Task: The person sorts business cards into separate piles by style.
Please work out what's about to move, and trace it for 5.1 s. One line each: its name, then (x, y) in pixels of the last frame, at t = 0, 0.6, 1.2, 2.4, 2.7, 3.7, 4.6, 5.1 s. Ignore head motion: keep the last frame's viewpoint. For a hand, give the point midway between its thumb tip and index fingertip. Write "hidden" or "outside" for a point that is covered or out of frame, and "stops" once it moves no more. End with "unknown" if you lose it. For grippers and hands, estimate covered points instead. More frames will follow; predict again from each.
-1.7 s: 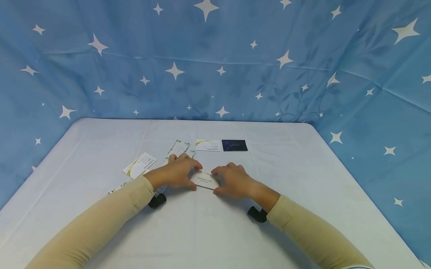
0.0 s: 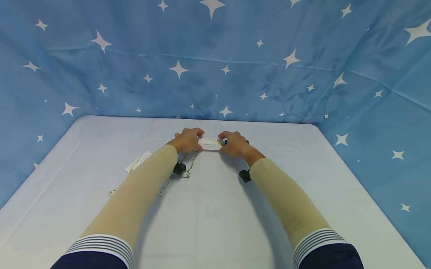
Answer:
white business card with yellow stripe: (162, 190) (162, 190) (162, 190) (156, 184) (161, 188) (180, 181) (209, 143) (210, 144)
left hand: (207, 141) (206, 142) (200, 144) (154, 181) (158, 185) (175, 180) (206, 142) (207, 142)
right hand: (222, 144) (222, 144) (215, 145) (170, 195) (176, 196) (192, 181) (220, 143) (220, 143)

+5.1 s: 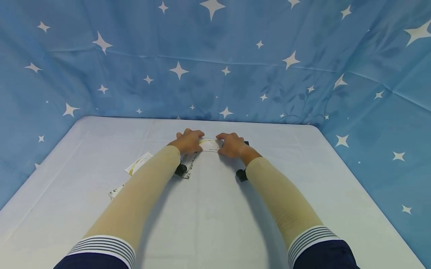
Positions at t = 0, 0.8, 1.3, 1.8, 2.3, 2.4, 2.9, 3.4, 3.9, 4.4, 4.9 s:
white business card with yellow stripe: (139, 163) (139, 163) (139, 164) (139, 164) (139, 165) (139, 165) (138, 167) (137, 168) (151, 177) (174, 164) (200, 147)
left hand: (207, 142) (208, 144) (199, 144) (169, 159) (145, 164) (142, 165) (137, 167) (136, 166) (152, 170) (175, 158) (199, 143)
right hand: (220, 144) (220, 145) (215, 146) (195, 162) (178, 170) (177, 171) unknown

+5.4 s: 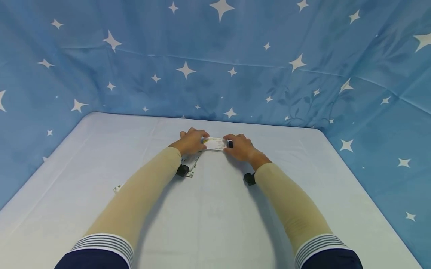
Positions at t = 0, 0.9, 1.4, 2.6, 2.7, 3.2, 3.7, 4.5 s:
left hand: (211, 142) (210, 144) (199, 141) (182, 152) (181, 153) (179, 152) (180, 144) (181, 141)
right hand: (227, 143) (224, 146) (217, 148) (192, 167) (192, 166) (193, 153) (197, 145) (198, 143)

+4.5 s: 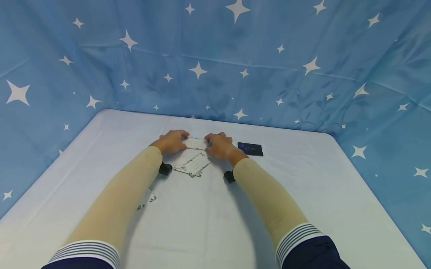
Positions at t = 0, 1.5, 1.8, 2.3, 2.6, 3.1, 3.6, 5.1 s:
business card with green leaf border: (196, 164) (194, 165) (194, 165) (195, 164) (196, 154) (197, 145) stops
left hand: (190, 140) (192, 164) (192, 166) (192, 161) (191, 153) (193, 142) (192, 142) (184, 161)
right hand: (208, 143) (203, 164) (204, 163) (207, 163) (207, 152) (208, 143) (207, 143) (200, 164)

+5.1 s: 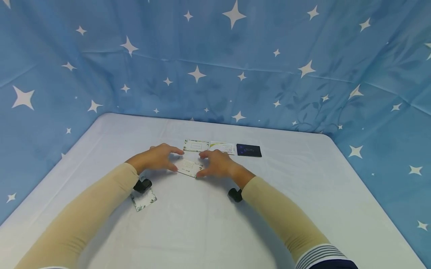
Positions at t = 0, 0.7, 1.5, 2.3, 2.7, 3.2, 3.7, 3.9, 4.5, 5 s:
business card with green leaf border: (189, 168) (188, 167) (196, 146) stops
business card with green leaf border: (143, 198) (143, 198) (143, 198) (143, 198) (143, 198) (143, 198) (143, 198) (143, 198) (148, 192) (168, 183)
left hand: (184, 162) (184, 164) (191, 143) (192, 144) (191, 143) (182, 146) (157, 166) (152, 173) (152, 177) (162, 180)
right hand: (200, 165) (200, 167) (208, 144) (208, 144) (207, 145) (194, 157) (169, 190) (160, 201) (154, 208) (179, 189)

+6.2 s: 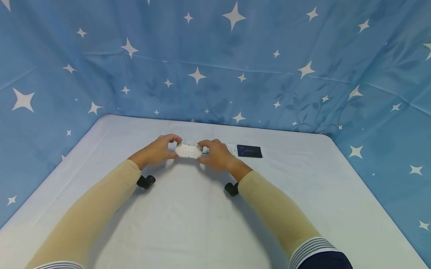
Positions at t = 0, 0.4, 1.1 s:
business card with green leaf border: (189, 151) (195, 143) (196, 145)
left hand: (183, 149) (190, 142) (191, 144)
right hand: (200, 151) (206, 144) (207, 145)

